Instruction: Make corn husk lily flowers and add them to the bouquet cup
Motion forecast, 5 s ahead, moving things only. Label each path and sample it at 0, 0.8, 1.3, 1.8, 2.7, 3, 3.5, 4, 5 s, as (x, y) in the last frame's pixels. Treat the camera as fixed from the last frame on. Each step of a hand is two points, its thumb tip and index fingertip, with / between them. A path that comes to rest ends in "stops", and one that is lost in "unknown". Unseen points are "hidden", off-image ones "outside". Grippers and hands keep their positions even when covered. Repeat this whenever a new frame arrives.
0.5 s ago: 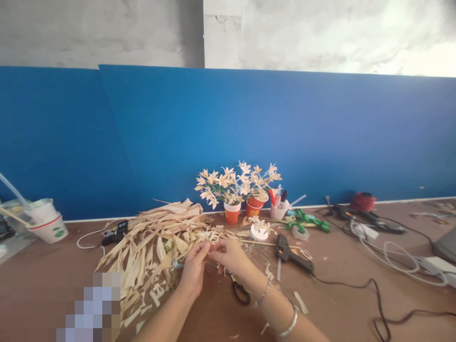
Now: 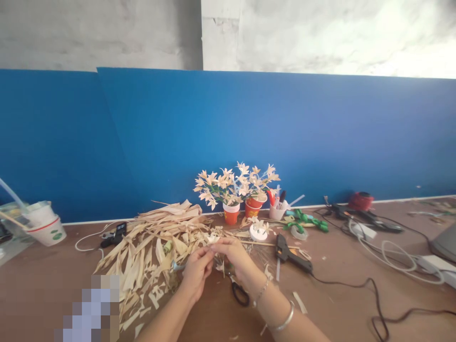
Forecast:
thin flower stem with corn husk bud: (212, 248) (211, 250) (211, 248) (209, 246) (207, 246) (209, 246) (212, 246) (218, 250) (224, 256)
left hand: (216, 249)/(215, 255) (219, 250)/(217, 252) (217, 248)/(215, 250) (209, 244)/(207, 246) (207, 243)/(206, 247) (209, 244)/(208, 248) (212, 244)/(214, 248) (219, 250)/(219, 253) (226, 256)/(223, 257)
right hand: (210, 247)/(212, 250) (209, 246)/(215, 249) (211, 245)/(213, 247) (210, 255)/(210, 252) (204, 256)/(208, 257) (205, 254)/(209, 256) (212, 244)/(214, 247) (244, 234)/(246, 243) (277, 263)/(270, 256)

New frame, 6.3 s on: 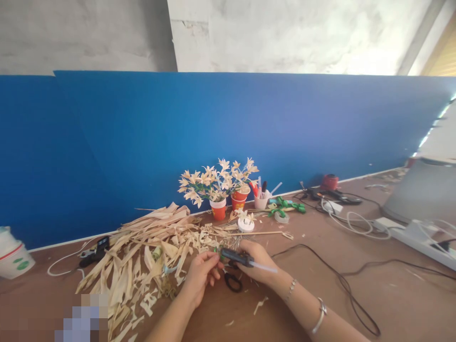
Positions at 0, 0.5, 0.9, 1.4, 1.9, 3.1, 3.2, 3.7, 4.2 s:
black hot glue gun: (238, 257) (238, 258) (238, 258) (238, 258) (238, 257) (274, 237) stops
thin flower stem with corn husk bud: (217, 253) (217, 253) (217, 253) (217, 254) (217, 254) (206, 247) stops
left hand: (221, 254)/(219, 259) (221, 254)/(219, 260) (221, 255)/(219, 260) (221, 255)/(219, 260) (221, 255)/(218, 261) (207, 246)/(206, 250) stops
right hand: (242, 261)/(241, 260) (243, 262)/(242, 261) (243, 262)/(242, 261) (242, 262)/(242, 261) (243, 262)/(242, 260) (285, 245)/(278, 235) (282, 243)/(277, 236) (217, 252)/(214, 254) (214, 237)/(219, 243)

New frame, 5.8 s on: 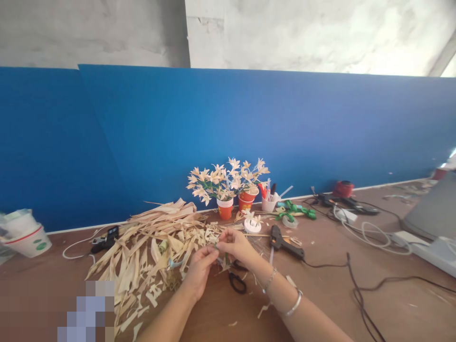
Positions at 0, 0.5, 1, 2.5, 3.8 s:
short green ribbon strip: (222, 256) (218, 251) (215, 248) (214, 253) (222, 257)
right hand: (216, 245)/(222, 242) (217, 242)/(218, 245) (218, 248)/(217, 252) (221, 239)/(222, 239) (223, 252)/(223, 255)

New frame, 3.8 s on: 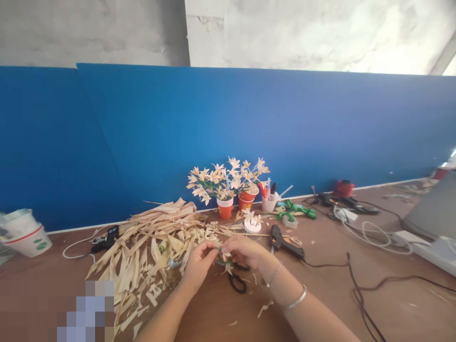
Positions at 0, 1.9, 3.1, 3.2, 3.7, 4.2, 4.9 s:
short green ribbon strip: (222, 256) (219, 254) (216, 255) (217, 258) (217, 257) (218, 257) (215, 249)
right hand: (223, 252)/(223, 255) (221, 250)/(220, 251) (220, 246)/(219, 246) (220, 246)/(220, 246) (220, 251)/(217, 249) (218, 248)/(218, 248) (220, 250)/(215, 244)

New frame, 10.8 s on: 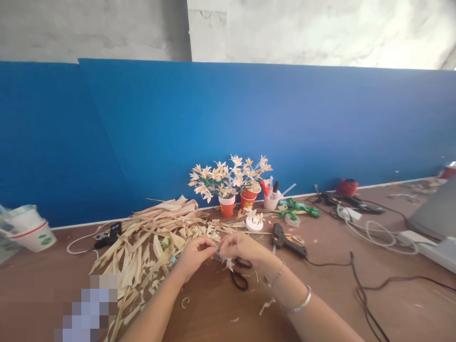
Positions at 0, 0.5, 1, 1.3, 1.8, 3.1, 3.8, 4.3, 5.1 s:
left hand: (218, 249)/(217, 250) (218, 246)/(216, 250) (216, 247)/(215, 247) (217, 250)/(220, 250) (217, 250)/(219, 250) (221, 252)/(217, 255) (220, 253)/(217, 258) (218, 253)/(215, 254) (213, 240)/(213, 246)
right hand: (220, 255)/(222, 257) (219, 255)/(217, 247) (223, 248)/(221, 249) (224, 255)/(223, 256) (223, 253)/(222, 253) (222, 257)/(221, 259) (221, 261)/(220, 263) (221, 260)/(220, 263) (214, 246)/(213, 251)

